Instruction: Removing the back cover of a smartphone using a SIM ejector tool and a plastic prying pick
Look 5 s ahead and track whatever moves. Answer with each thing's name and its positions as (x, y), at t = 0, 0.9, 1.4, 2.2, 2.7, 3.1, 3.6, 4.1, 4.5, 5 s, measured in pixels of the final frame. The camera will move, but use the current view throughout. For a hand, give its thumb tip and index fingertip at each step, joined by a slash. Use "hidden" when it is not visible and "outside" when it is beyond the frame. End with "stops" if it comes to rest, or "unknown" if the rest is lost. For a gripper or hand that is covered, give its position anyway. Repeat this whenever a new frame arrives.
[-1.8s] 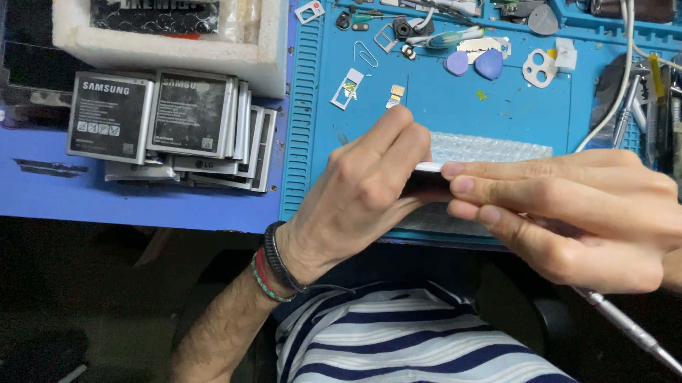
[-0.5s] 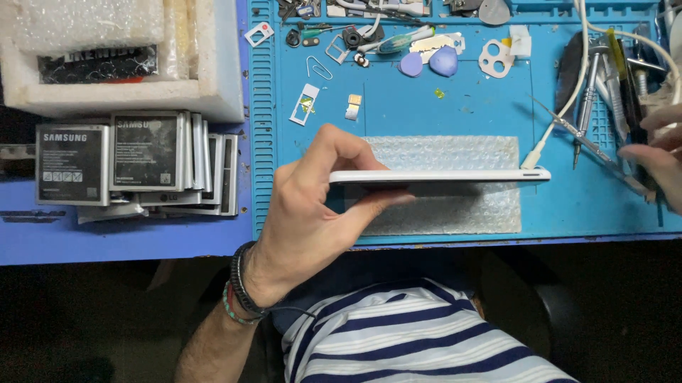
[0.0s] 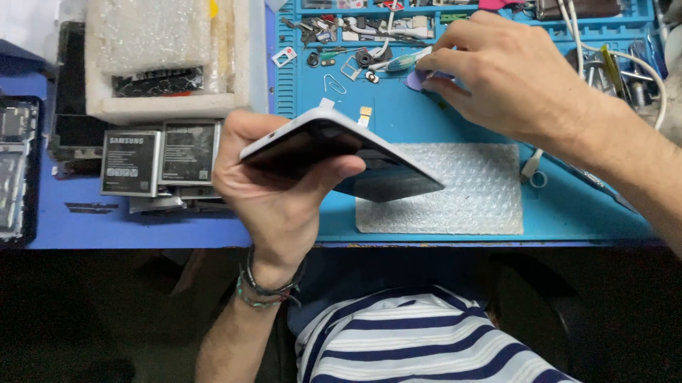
white smartphone: (346, 154) (357, 133) (361, 129) (379, 140) (380, 140) (382, 137) (384, 134) (419, 148) (460, 153) (488, 144)
purple plastic prying pick: (417, 81) (430, 80) (440, 80) (464, 147) (463, 159) (460, 160) (465, 161) (495, 172) (532, 158) (572, 151)
left hand: (356, 161)/(290, 140) (316, 93)/(310, 88) (316, 90)/(311, 80) (354, 106)/(323, 128) (357, 113)/(320, 121) (365, 107)/(322, 118) (322, 78)/(338, 136) (441, 100)/(403, 153) (520, 103)/(448, 155) (558, 102)/(474, 150)
right hand: (428, 83)/(429, 64) (409, 69)/(424, 82) (435, 81)/(422, 78) (454, 156)/(496, 127) (465, 157)/(486, 153) (455, 163)/(481, 161) (460, 156)/(479, 161) (488, 168)/(517, 179) (520, 161)/(556, 180) (562, 154)/(600, 182)

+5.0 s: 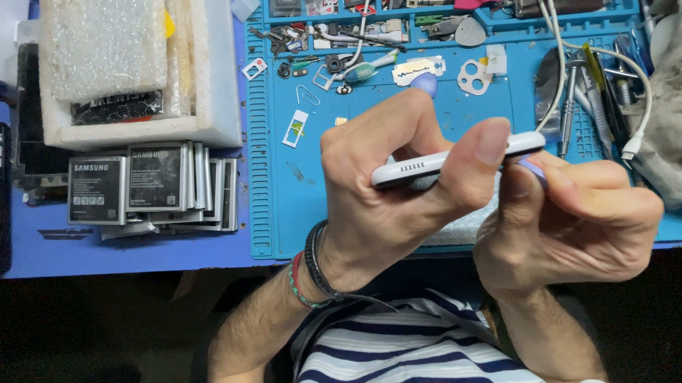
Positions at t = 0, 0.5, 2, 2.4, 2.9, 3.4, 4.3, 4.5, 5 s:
white smartphone: (442, 166) (449, 168) (450, 171) (402, 175) (427, 186) (483, 212) (502, 198) (467, 196) (494, 184)
purple plastic prying pick: (532, 168) (571, 157) (587, 158) (522, 169) (543, 178) (591, 205) (541, 198) (473, 205) (561, 173)
left hand: (492, 135)/(418, 179) (506, 141)/(425, 183) (484, 145)/(467, 160) (434, 150)/(418, 161) (471, 165)/(447, 176) (532, 185)/(481, 204) (466, 194)/(463, 208) (436, 188)/(460, 201) (399, 224)/(441, 205)
right hand: (524, 169)/(566, 197) (562, 154)/(605, 193) (586, 152)/(591, 158) (516, 171)/(562, 176) (534, 173)/(576, 196) (581, 205)/(621, 218) (537, 206)/(563, 220) (511, 248)/(510, 217) (541, 209)/(580, 191)

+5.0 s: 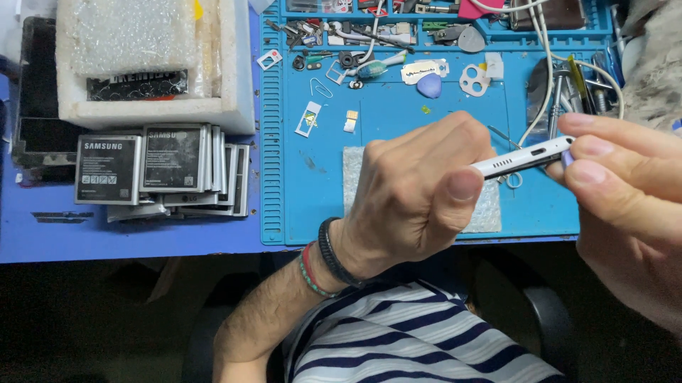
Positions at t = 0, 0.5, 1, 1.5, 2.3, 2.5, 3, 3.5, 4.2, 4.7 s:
white smartphone: (517, 162) (516, 181) (446, 165) (401, 178) (403, 184) (405, 188) (401, 164) (393, 177) (396, 184) (392, 186)
purple plastic prying pick: (567, 159) (544, 194) (569, 169) (508, 184) (506, 187) (498, 184) (507, 185) (502, 186) (507, 197) (506, 203)
left hand: (466, 177)/(472, 179) (527, 198)/(511, 173) (523, 154)/(490, 140) (498, 148)/(483, 155) (498, 154)/(482, 157) (495, 158)/(480, 160) (477, 167)/(458, 137) (481, 172)/(455, 155) (475, 170)/(460, 160) (474, 163)/(459, 164)
right hand: (545, 193)/(587, 171) (551, 224)/(565, 215) (572, 165)/(597, 172) (501, 180)/(529, 193) (496, 183)/(519, 201) (494, 168)/(513, 193) (496, 178)/(526, 181) (497, 186)/(515, 188) (501, 193)/(518, 204) (499, 196)/(515, 213)

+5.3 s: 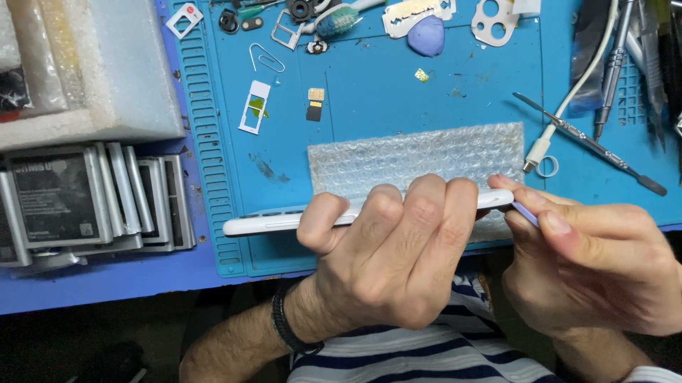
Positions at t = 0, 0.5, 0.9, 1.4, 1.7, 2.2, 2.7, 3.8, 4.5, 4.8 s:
white smartphone: (362, 214) (354, 218) (362, 222) (381, 207) (375, 215) (342, 233) (370, 214) (439, 229) (501, 219) (504, 210)
purple plastic prying pick: (526, 214) (471, 244) (539, 212) (523, 215) (470, 218) (351, 248) (447, 214) (496, 226) (528, 217) (535, 209)
left hand: (472, 203)/(454, 188) (452, 223)/(455, 208) (448, 218)/(436, 191) (404, 237)/(358, 199) (371, 245)/(353, 209) (321, 218)/(344, 217) (327, 226)/(290, 212) (402, 296)/(431, 229) unknown
right hand: (507, 224)/(512, 213) (485, 285)/(471, 250) (533, 217)/(557, 221) (527, 239)/(536, 228) (493, 279)/(472, 231) (382, 294)/(356, 253) (453, 219)/(457, 217) (480, 213)/(541, 246) (513, 193)/(541, 243) (510, 186)/(516, 187)

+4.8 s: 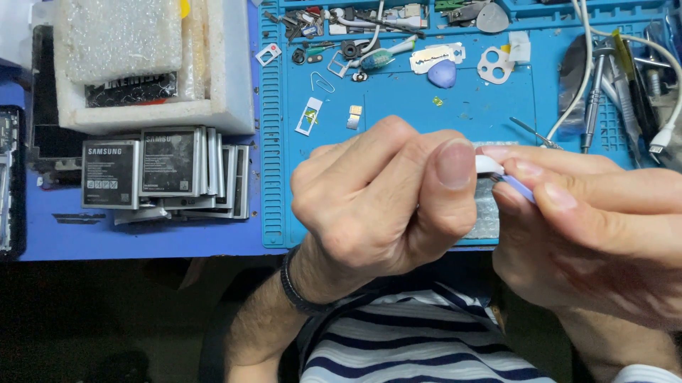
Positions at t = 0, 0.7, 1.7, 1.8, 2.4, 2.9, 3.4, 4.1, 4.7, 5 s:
white smartphone: (485, 166) (498, 163) (521, 156) (523, 158) (529, 184) (534, 198) (537, 199) (507, 199) (474, 196) (559, 171)
purple plastic prying pick: (519, 188) (535, 183) (611, 166) (611, 169) (640, 202) (626, 214) (616, 219) (561, 213) (497, 215) outside
left hand: (447, 149)/(458, 154) (484, 173)/(477, 164) (494, 119)/(456, 166) (496, 127)/(458, 171) (506, 150)/(463, 192) (505, 160)/(464, 202) (498, 167)/(464, 210) (461, 221)/(461, 216) (459, 259)/(473, 177) (507, 196)/(506, 169)
right hand: (499, 171)/(504, 172) (518, 191)/(542, 168) (600, 171)/(651, 179) (601, 174)/(653, 184) (646, 204)/outside (616, 216)/(673, 220) (603, 231)/(659, 227) (568, 290)/(587, 236) (540, 219)/(575, 220) (679, 181)/outside

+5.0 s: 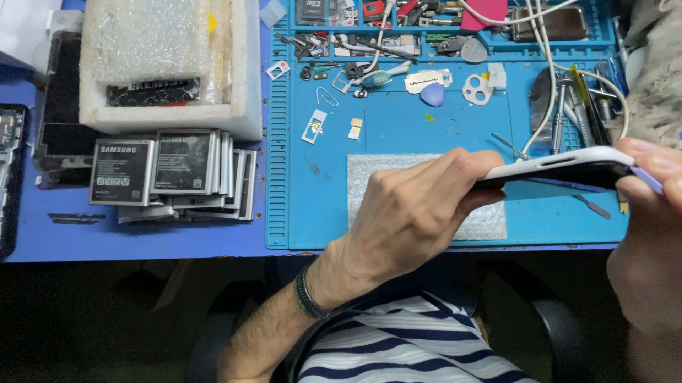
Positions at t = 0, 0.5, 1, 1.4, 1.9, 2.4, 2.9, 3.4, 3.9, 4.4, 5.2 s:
white smartphone: (538, 172) (452, 179) (451, 180) (454, 179) (431, 184) (410, 211) (406, 218) (437, 192) (439, 172) (428, 184) (421, 173)
purple plastic prying pick: (647, 179) (508, 185) (516, 198) (520, 197) (462, 202) (490, 182) (511, 167) stops
left hand: (499, 189)/(497, 166) (428, 169)/(449, 152) (436, 150)/(425, 179) (432, 151)/(425, 178) (436, 157)/(424, 188) (427, 194)/(424, 204) (392, 261)/(418, 157) (413, 215)/(420, 140) (505, 241)/(411, 83) (402, 224)/(398, 115) (382, 214)/(357, 122)
right hand: (632, 183)/(637, 160) (500, 183)/(524, 191) (506, 189)/(531, 207) (512, 190)/(533, 207) (482, 229)/(472, 209) (527, 162)/(546, 158) (527, 196)/(549, 173) (507, 226)/(508, 189) (462, 146)/(437, 122) (405, 154)/(401, 149) (456, 218)/(474, 140)

